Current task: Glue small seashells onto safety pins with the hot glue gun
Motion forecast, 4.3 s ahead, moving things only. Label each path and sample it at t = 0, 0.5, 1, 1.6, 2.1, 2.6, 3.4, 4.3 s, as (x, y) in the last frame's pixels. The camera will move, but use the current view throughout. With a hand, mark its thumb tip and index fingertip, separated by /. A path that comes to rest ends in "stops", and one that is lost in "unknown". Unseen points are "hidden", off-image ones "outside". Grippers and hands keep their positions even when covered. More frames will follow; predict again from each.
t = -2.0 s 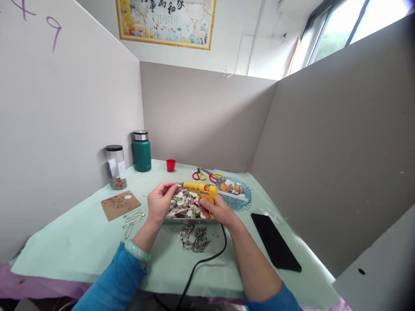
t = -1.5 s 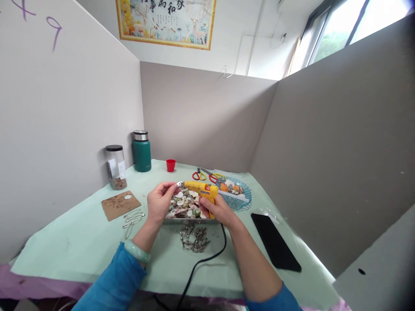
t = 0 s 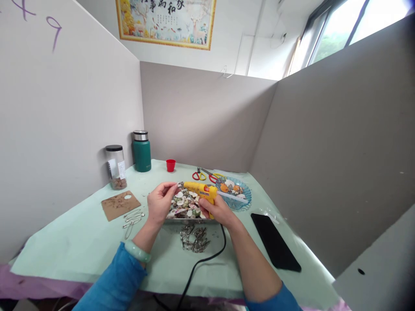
yellow hot glue gun: (204, 189) (204, 189) (205, 189) (205, 189) (206, 189) (197, 204) (195, 208) (195, 208)
white seashell on a safety pin: (178, 185) (178, 185) (178, 185) (177, 184) (177, 184) (180, 187) (191, 195) (193, 194)
left hand: (177, 186)/(176, 185) (177, 185)/(176, 185) (176, 185)/(176, 184) (176, 184)/(175, 184) (175, 184)/(174, 184) (177, 185)/(176, 185) (188, 192)/(187, 192) (189, 193)/(189, 193)
right hand: (199, 199)/(203, 209) (199, 199)/(204, 209) (199, 199)/(203, 209) (200, 199)/(204, 209) (200, 198)/(205, 210) (196, 212)/(197, 198) (194, 199)/(197, 198) (196, 197)/(197, 192)

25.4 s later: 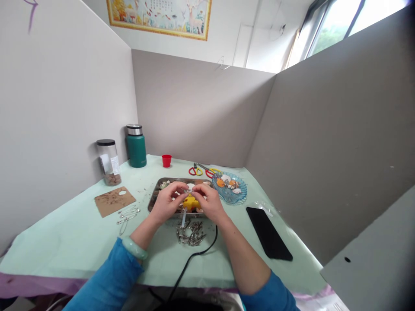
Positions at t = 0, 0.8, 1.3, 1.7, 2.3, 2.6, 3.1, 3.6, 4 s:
white seashell on a safety pin: (189, 192) (189, 192) (188, 193) (207, 179) (231, 185) (234, 188) (231, 190) hidden hidden
left hand: (187, 194)/(188, 190) (188, 195)/(187, 192) (189, 196)/(188, 192) (195, 184)/(194, 177) (187, 187)/(189, 189) (181, 190)/(182, 191) (177, 189)/(178, 189) (178, 191)/(179, 191) (178, 192)/(179, 192)
right hand: (193, 193)/(191, 193) (191, 194)/(189, 190) (192, 196)/(189, 192) (208, 179)/(209, 177) (234, 189)/(234, 187) (237, 191)/(237, 189) (232, 191)/(236, 189) (235, 191)/(236, 188) (239, 190)/(239, 187)

